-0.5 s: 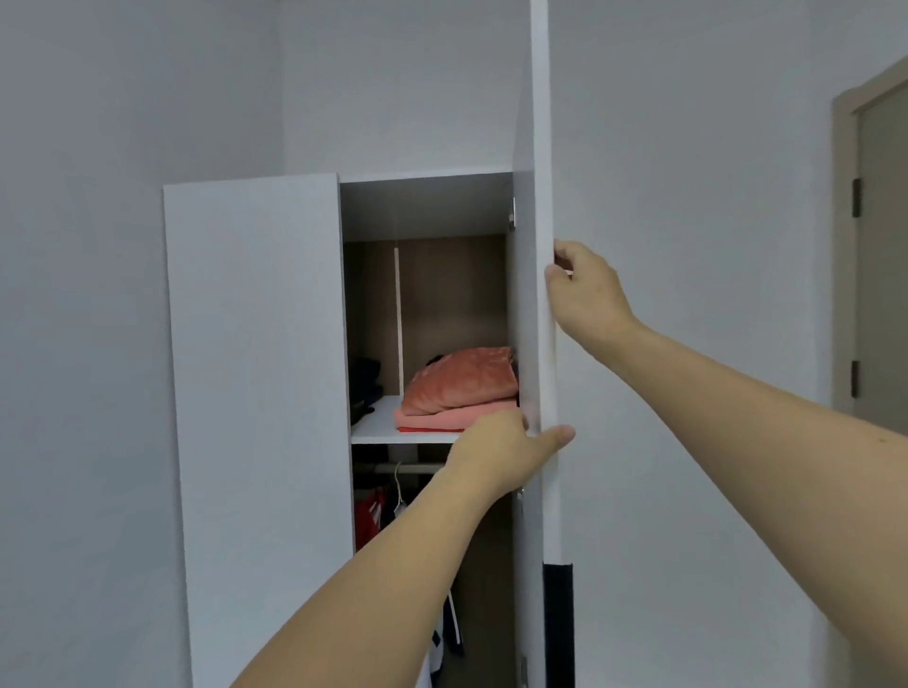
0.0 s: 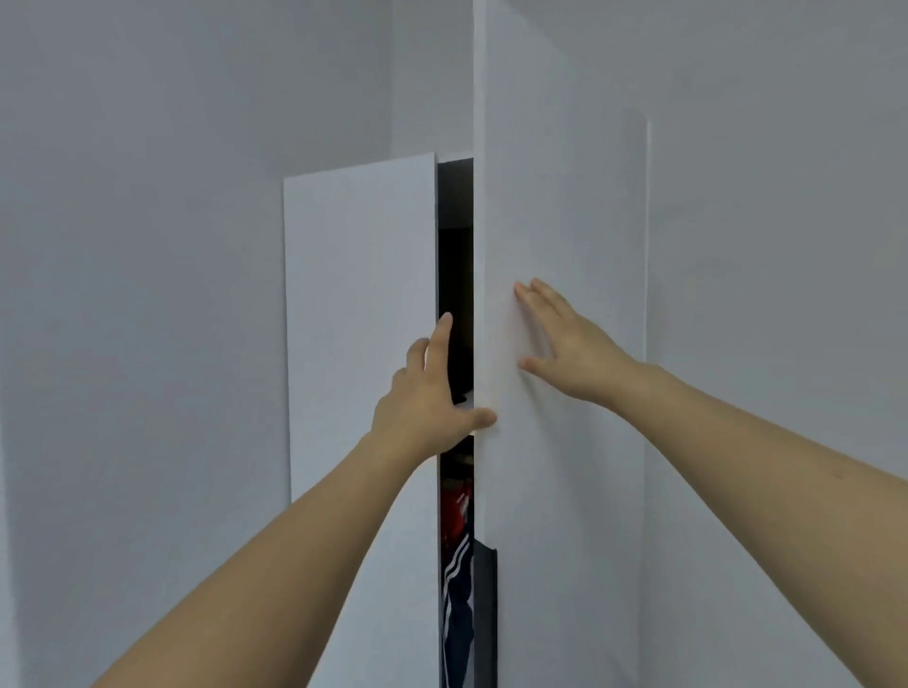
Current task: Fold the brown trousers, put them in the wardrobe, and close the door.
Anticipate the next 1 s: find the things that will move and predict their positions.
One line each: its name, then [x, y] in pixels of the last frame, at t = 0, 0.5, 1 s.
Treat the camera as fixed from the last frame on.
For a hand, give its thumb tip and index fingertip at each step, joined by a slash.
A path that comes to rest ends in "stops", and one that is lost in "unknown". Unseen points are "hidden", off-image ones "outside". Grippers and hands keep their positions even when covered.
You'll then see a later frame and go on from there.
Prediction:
white wardrobe door with black handle: [560, 369] [525, 348] [538, 348]
left hand: [494, 414]/[447, 313] [430, 378]/[422, 316] [443, 371]/[435, 319]
right hand: [519, 356]/[520, 280] [480, 384]/[478, 316] [486, 377]/[484, 317]

